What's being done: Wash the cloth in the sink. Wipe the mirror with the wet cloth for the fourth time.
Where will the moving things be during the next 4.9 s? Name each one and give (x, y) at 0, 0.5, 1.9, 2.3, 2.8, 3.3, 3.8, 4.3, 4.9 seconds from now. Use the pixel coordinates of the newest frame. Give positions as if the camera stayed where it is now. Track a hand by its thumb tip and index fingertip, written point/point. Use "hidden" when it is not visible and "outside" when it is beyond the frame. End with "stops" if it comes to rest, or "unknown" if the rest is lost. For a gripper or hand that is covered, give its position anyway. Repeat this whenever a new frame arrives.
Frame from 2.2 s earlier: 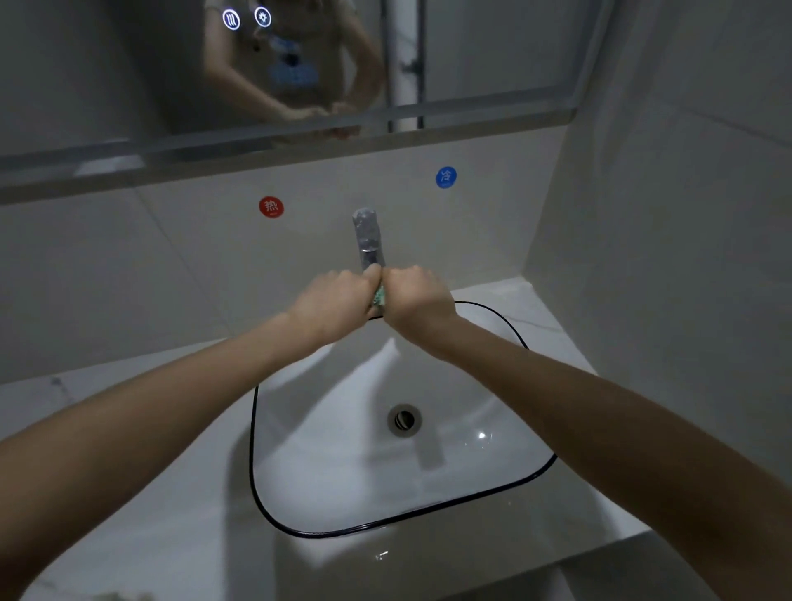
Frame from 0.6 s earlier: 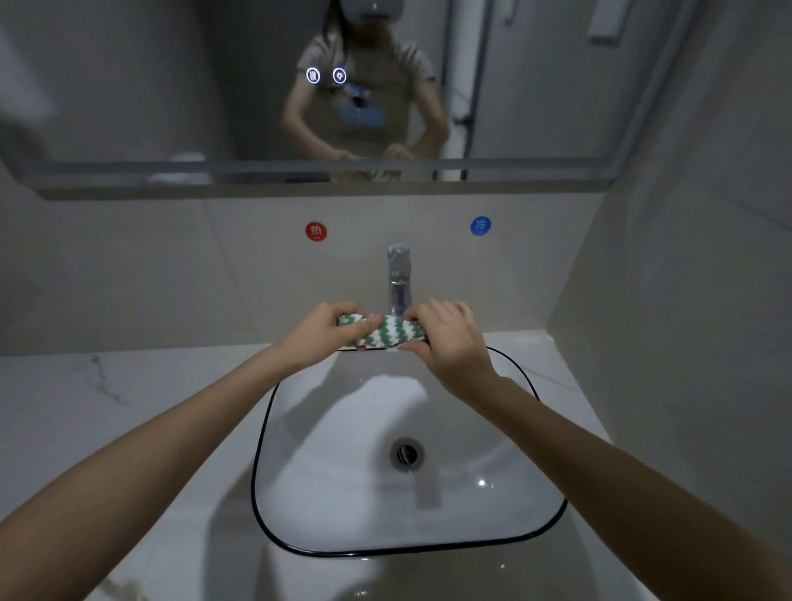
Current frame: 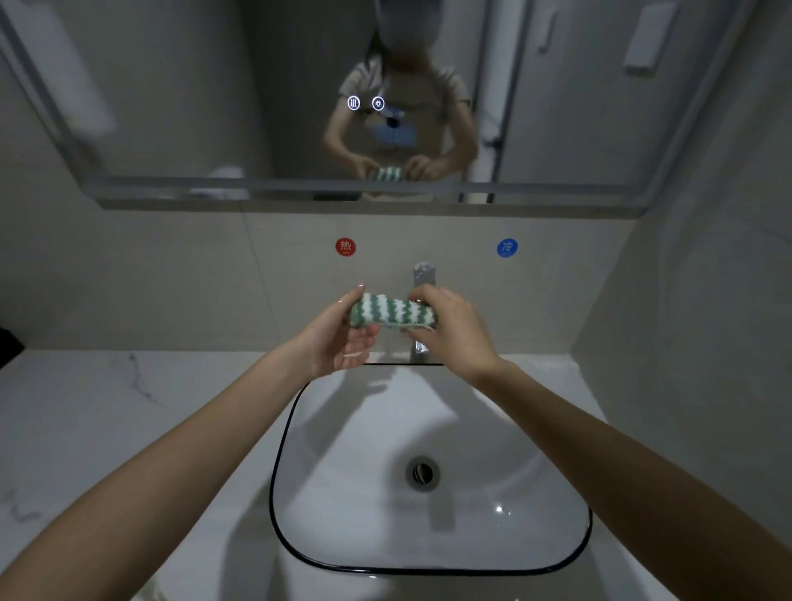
green and white striped cloth: (392, 311) (396, 309) (399, 300) (391, 300) (383, 301) (388, 293) (371, 281) (330, 122) outside
left hand: (366, 285)/(375, 319) (392, 308)/(367, 289) (379, 311)/(380, 296) (381, 300)/(378, 288) (365, 291)/(367, 280) (383, 287)/(390, 284) (356, 256)/(381, 257) (295, 119)/(338, 124) outside
right hand: (405, 330)/(407, 303) (396, 324)/(403, 309) (428, 284)/(423, 278) (383, 301)/(406, 294) (407, 335)/(421, 319) (386, 288)/(403, 255) (377, 254)/(367, 244) (320, 109)/(362, 96) outside

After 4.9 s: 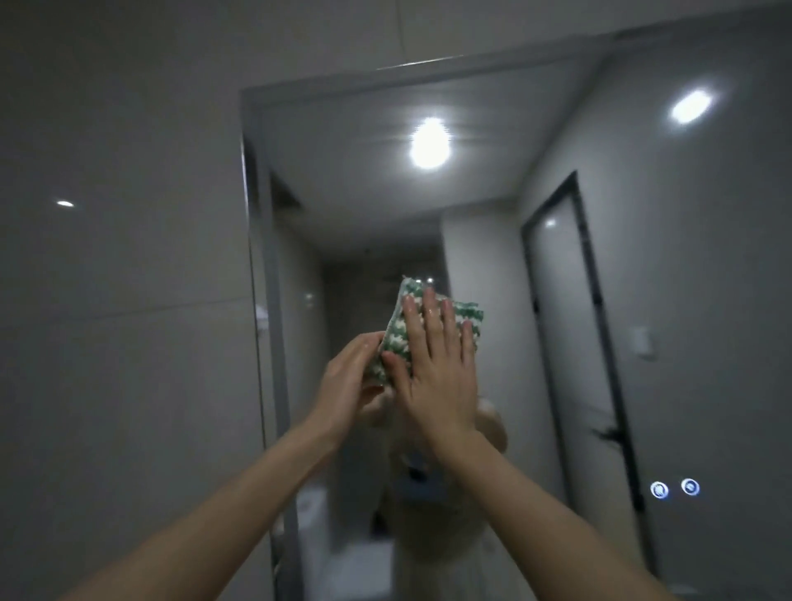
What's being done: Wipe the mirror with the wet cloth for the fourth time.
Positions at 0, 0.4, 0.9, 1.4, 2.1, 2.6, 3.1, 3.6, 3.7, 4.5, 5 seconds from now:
green and white striped cloth: (427, 332) (362, 355) (278, 232) (267, 119) (322, 348) (329, 590) (289, 460) (259, 209) (258, 182) (296, 348) (320, 596)
left hand: (378, 340)/(400, 338) (300, 374)/(310, 361) (231, 256)/(229, 234) (224, 139)/(211, 111) (264, 335)/(262, 316) (273, 508)/(282, 518) (236, 446)/(255, 452) (219, 274)/(258, 292) (218, 242)/(259, 264) (219, 356)/(270, 372) (258, 546)/(295, 543)
right hand: (389, 340)/(413, 289) (321, 370)/(340, 327) (238, 247)/(242, 208) (229, 128)/(226, 87) (291, 364)/(294, 319) outside/(289, 565) (258, 478)/(253, 432) (230, 220)/(220, 187) (229, 192)/(219, 159) (263, 368)/(262, 324) outside/(281, 569)

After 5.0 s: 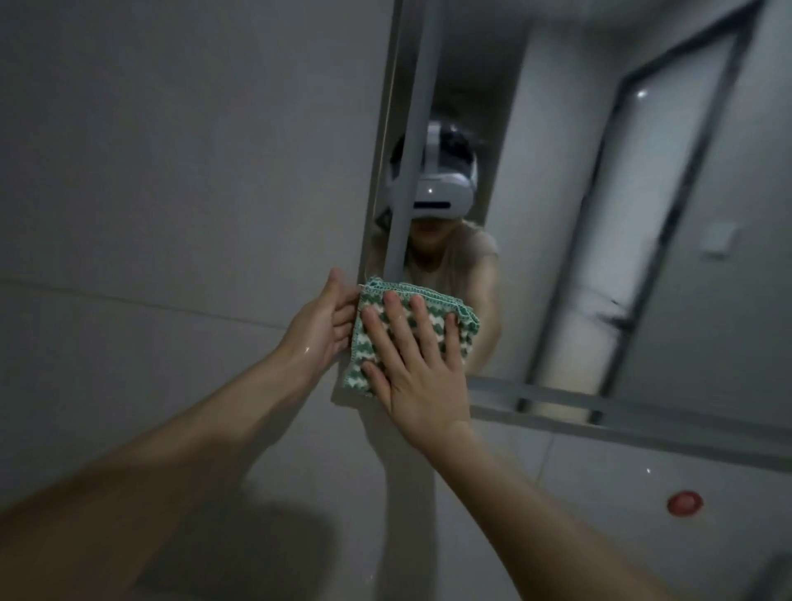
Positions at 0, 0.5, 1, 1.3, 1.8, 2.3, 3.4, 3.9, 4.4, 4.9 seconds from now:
green and white striped cloth: (411, 341) (466, 367) (659, 391) (780, 400) outside outside outside outside (742, 279) outside
left hand: (343, 275)/(372, 292) (382, 335)/(366, 331) (523, 436)/(547, 427) (685, 444)/(668, 434) outside outside outside outside/(784, 484) (680, 285)/(695, 276) outside
right hand: (368, 354)/(372, 303) (435, 388)/(423, 343) (630, 408)/(624, 365) (754, 419)/(746, 376) outside outside outside outside (683, 275)/(736, 223) outside

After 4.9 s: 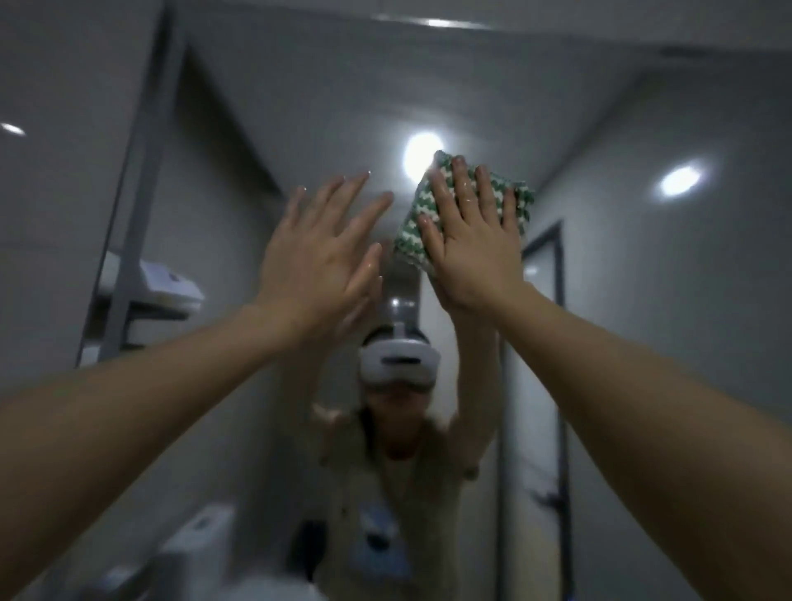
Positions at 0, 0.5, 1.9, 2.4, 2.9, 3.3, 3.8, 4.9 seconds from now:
green and white striped cloth: (465, 217) (447, 81) (313, 194) (361, 59) (247, 101) (465, 104) (752, 158) (521, 90)
left hand: (378, 246)/(380, 199) (341, 99)/(334, 56) (253, 217)/(238, 171) (210, 90)/(200, 41) (167, 125)/(157, 78) (385, 131)/(376, 84) (738, 192)/(714, 138) (501, 114)/(466, 74)
right hand: (426, 213)/(440, 163) (410, 70)/(426, 29) (266, 192)/(270, 143) (322, 45)/(338, 5) (201, 93)/(208, 46) (428, 90)/(442, 49) (724, 147)/(737, 103) (497, 82)/(490, 40)

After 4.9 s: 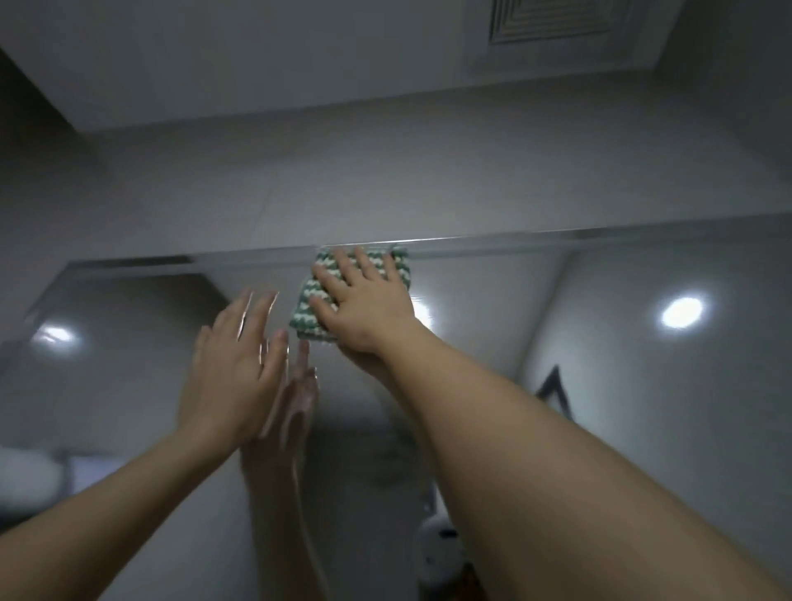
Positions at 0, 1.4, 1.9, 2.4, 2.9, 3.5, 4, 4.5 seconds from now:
green and white striped cloth: (353, 292) outside hidden hidden outside outside (457, 402) (230, 433)
left hand: (284, 330)/(272, 293) outside unknown
right hand: (313, 292)/(315, 258) outside unknown

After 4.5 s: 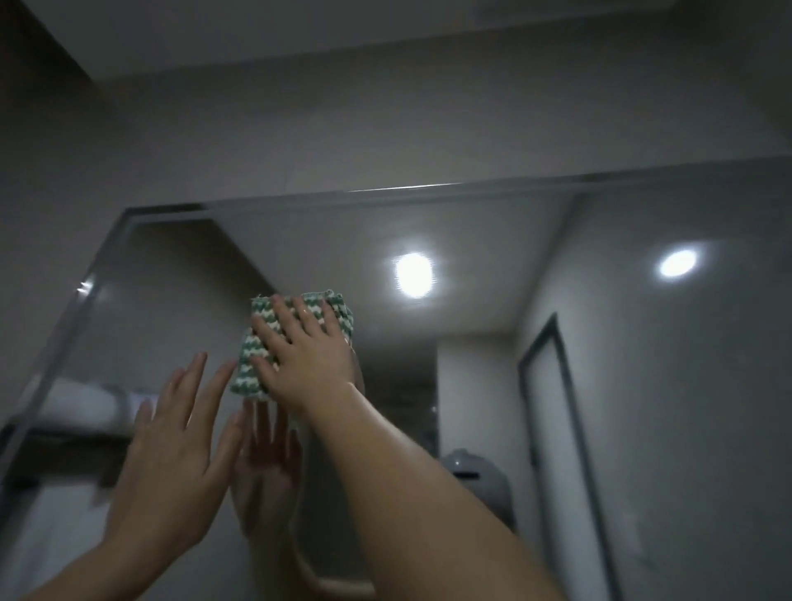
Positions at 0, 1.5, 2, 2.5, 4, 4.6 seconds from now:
green and white striped cloth: (295, 343) (335, 322) (419, 374) outside (243, 573) outside
left hand: (240, 413)/(234, 360) (292, 369)/(278, 316) (390, 426)/(358, 367) (759, 475)/(685, 392) outside/(143, 553) outside/(673, 519)
right hand: (256, 351)/(255, 310) (293, 328)/(303, 285) (389, 385)/(381, 351) (764, 382)/(741, 331) outside/(190, 541) outside/(725, 532)

